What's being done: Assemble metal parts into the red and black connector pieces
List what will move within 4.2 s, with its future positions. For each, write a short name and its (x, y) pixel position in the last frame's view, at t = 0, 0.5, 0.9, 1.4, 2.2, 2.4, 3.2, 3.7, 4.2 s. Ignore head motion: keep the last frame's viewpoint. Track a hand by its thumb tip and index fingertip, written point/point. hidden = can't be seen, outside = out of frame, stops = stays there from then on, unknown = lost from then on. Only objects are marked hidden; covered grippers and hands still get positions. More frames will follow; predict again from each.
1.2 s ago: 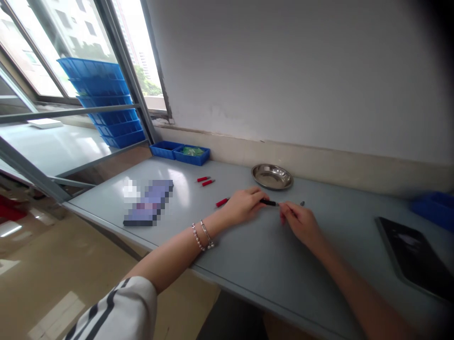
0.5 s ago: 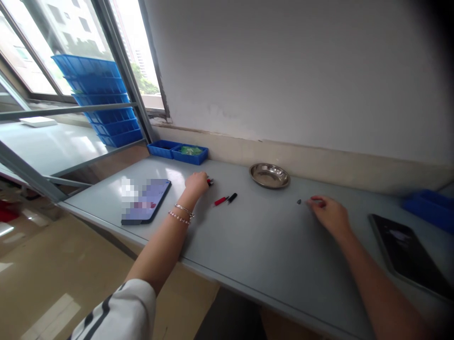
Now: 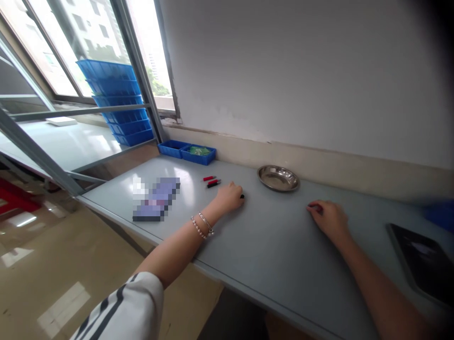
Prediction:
black connector piece: (241, 196) (272, 205) (275, 208) (274, 211) (273, 210) (274, 213) (257, 208) (242, 202) (227, 196)
small metal part: (296, 206) (281, 206) (283, 210) (281, 212) (280, 211) hidden hidden hidden hidden
left hand: (243, 201)/(239, 197) (272, 210)/(271, 205) (274, 213)/(275, 209) (274, 215)/(274, 210) (274, 216)/(275, 211) (275, 218)/(275, 213) (253, 211)/(254, 207) (240, 198)/(240, 190) (252, 204)/(266, 195)
right hand: (308, 206)/(309, 207) (285, 207)/(285, 206) (282, 211)/(282, 208) (282, 210)/(281, 217) (281, 213)/(281, 217) (282, 213)/(283, 222) (285, 207)/(286, 222) (290, 208)/(293, 198) (304, 216)/(295, 200)

